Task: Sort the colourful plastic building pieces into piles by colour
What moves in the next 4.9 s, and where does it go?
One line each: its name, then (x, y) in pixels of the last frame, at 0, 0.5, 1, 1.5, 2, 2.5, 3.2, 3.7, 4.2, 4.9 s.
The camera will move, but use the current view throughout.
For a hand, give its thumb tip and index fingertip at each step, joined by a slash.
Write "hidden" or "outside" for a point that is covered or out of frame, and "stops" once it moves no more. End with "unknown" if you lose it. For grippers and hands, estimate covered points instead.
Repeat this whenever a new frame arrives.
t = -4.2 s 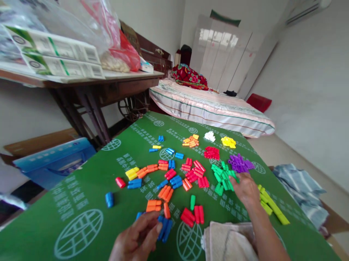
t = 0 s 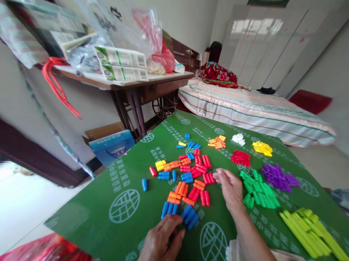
row of red pieces: (200, 196) (200, 196) (206, 198) (219, 196) (224, 193) (218, 191) (221, 181) (221, 181) (221, 182) (215, 181)
left hand: (182, 231)/(185, 225) (186, 206)/(188, 208) (209, 209)/(205, 195) (216, 207)/(216, 197) (211, 199)/(212, 182) (202, 193)/(204, 183) (205, 192)/(207, 184) (200, 197)/(204, 185) (191, 196)/(195, 191) (196, 178)/(193, 171)
right hand: (218, 170)/(215, 171) (224, 172)/(219, 179) (227, 171)/(223, 182) (242, 170)/(235, 172) (239, 180)/(232, 176) (214, 203)/(216, 187) (218, 185)/(220, 176) (219, 184)/(221, 177) (217, 184)/(221, 174) (210, 183)/(212, 173)

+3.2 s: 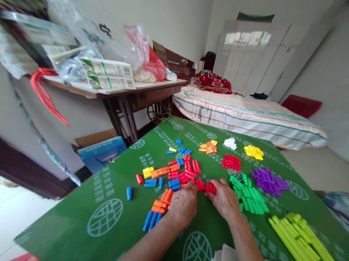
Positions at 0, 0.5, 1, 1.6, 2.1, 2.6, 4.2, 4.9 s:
small cluster of red pieces: (184, 178) (184, 178) (184, 178) (186, 179) (194, 187) (201, 188) (191, 185) (191, 185)
left hand: (193, 201)/(196, 192) (188, 207)/(193, 193) (177, 205)/(182, 199) (184, 186)/(182, 179) (193, 193)/(192, 183) (200, 184)/(198, 175) (174, 166)/(175, 163) (189, 160)/(186, 149)
right hand: (208, 192)/(210, 183) (209, 192)/(211, 184) (206, 192)/(211, 181) (199, 191)/(202, 180) (205, 186)/(207, 178) (208, 181)/(209, 176) (207, 182)/(209, 179) (204, 184)/(208, 180)

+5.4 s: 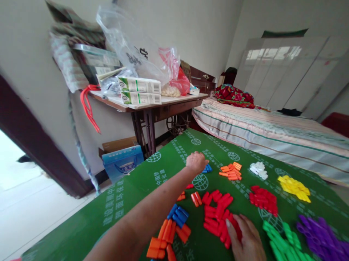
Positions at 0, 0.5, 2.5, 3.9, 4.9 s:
row of red pieces: (234, 227) (232, 220) (246, 237) stops
single yellow piece: (192, 169) (194, 169) (298, 199) hidden hidden
bunch of yellow pieces: (163, 193) (163, 193) (163, 193) (165, 198) (188, 221)
pair of orange pieces: (181, 194) (181, 194) (181, 194) (186, 197) (214, 202)
left hand: (207, 161)/(201, 159) (191, 168)/(190, 166) (159, 201)/(163, 188) (164, 209)/(164, 202) (186, 235)/(190, 215)
right hand: (229, 225)/(233, 217) (229, 217)/(231, 211) (297, 190)/(297, 197) (185, 201)/(182, 200) (225, 208)/(223, 208)

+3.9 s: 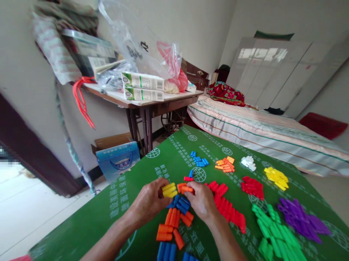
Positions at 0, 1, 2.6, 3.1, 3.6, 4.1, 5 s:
bunch of yellow pieces: (170, 190) (191, 208) hidden hidden hidden hidden hidden
pair of orange pieces: (187, 188) (211, 192) (211, 192) (211, 192) (211, 192) (211, 192) (226, 160)
left hand: (170, 199)/(169, 193) (191, 219)/(193, 203) (170, 188)/(165, 185) unknown
right hand: (187, 191)/(184, 191) (222, 195)/(220, 195) unknown

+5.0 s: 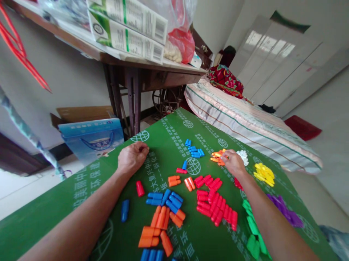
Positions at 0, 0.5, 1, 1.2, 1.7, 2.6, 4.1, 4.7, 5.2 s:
pair of orange pieces: (190, 183) (190, 183) (191, 179) (196, 173) (218, 160) hidden hidden hidden hidden
pair of orange pieces: (178, 217) (178, 217) (178, 217) (178, 217) (178, 217) (178, 217) (178, 220) (203, 198) (224, 153)
right hand: (222, 157)/(221, 158) (198, 176)/(200, 174) (193, 180)/(189, 180) (198, 171)/(194, 171) (218, 162)/(216, 161) (211, 187)/(207, 190) (180, 227)/(177, 219) (207, 203)/(202, 195) (226, 156)/(226, 155)

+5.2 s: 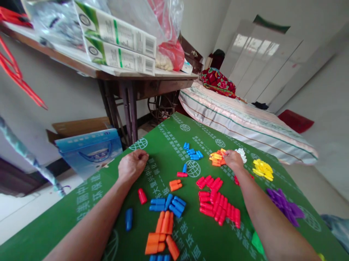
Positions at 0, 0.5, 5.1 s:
bunch of blue pieces: (177, 206) (177, 206) (236, 182)
left hand: (147, 155)/(147, 157) (147, 156)/(147, 157) (179, 149)/(177, 143)
right hand: (225, 155)/(224, 155) (200, 176)/(195, 177) (239, 188)/(236, 179)

